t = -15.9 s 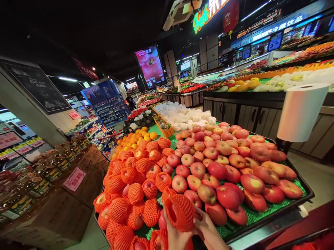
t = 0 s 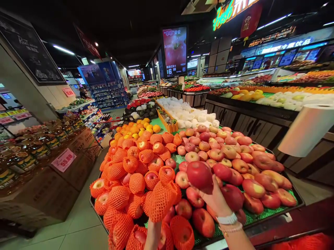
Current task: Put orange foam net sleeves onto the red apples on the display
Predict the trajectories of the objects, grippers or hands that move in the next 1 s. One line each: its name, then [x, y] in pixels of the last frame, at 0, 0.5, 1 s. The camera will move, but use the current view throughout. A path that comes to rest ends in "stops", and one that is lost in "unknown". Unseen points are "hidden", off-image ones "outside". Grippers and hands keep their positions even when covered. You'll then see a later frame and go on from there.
large red apple: hidden [199, 189] [199, 197]

